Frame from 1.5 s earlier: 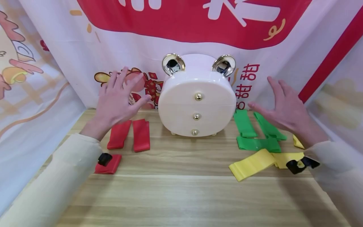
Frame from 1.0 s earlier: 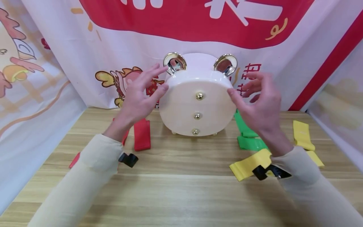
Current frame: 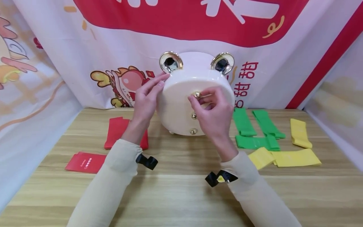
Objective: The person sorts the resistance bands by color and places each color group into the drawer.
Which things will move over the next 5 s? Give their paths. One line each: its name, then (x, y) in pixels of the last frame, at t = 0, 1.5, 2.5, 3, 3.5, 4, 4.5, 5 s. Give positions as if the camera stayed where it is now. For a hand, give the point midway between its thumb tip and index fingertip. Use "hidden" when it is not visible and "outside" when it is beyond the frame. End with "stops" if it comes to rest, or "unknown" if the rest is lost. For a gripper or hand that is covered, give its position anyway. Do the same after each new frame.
white drawer with gold knob: (196, 94) (196, 96) (197, 99) (197, 101) (198, 102) stops
right hand: (193, 96) (193, 98) (193, 105) (194, 108) (195, 111) (194, 113) (194, 114) (197, 116)

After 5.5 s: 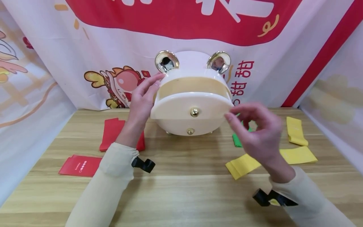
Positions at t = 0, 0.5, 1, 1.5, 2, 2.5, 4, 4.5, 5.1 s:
green resistance band: (240, 121) (240, 121) (240, 121) (240, 121) (240, 121) (238, 121) (244, 117) (243, 119) (247, 117)
right hand: (226, 112) (255, 97) (248, 109) (243, 126) (242, 132) (240, 132) (251, 105) (251, 102) (260, 95)

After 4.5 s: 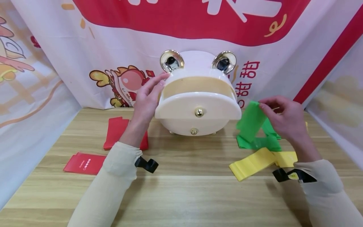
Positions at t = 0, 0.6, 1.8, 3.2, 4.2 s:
green resistance band: (251, 120) (254, 118) (250, 81) (198, 79) (175, 88)
right hand: (257, 103) (266, 96) (261, 45) (194, 61) (174, 82)

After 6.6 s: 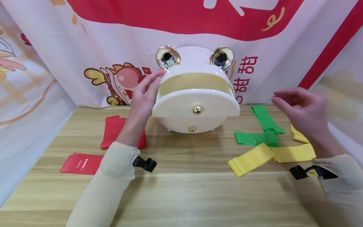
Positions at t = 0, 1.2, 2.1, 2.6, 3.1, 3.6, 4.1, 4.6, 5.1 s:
green resistance band: (266, 120) (266, 120) (263, 119) (264, 118) (274, 118) (276, 115) (269, 115) (269, 117) (264, 117)
right hand: (271, 96) (272, 129) (271, 130) (273, 126) (275, 114) (276, 104) (274, 100) (271, 100) (270, 97)

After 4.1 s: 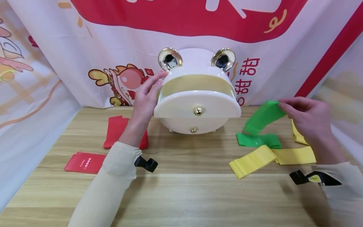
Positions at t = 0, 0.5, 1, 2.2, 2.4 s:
green resistance band: (264, 117) (261, 119) (258, 118) (244, 72) (236, 70)
right hand: (276, 102) (272, 102) (271, 98) (257, 38) (245, 34)

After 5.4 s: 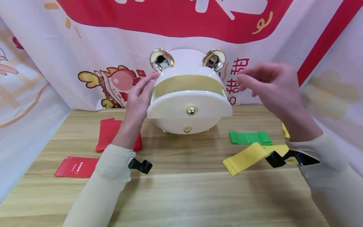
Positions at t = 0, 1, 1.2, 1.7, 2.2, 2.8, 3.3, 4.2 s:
green resistance band: (250, 137) (250, 137) (250, 137) (232, 137) (247, 139) (244, 136) (248, 124) (242, 95)
right hand: (235, 75) (232, 129) (231, 132) (228, 137) (228, 138) (237, 128) (250, 109) (253, 72)

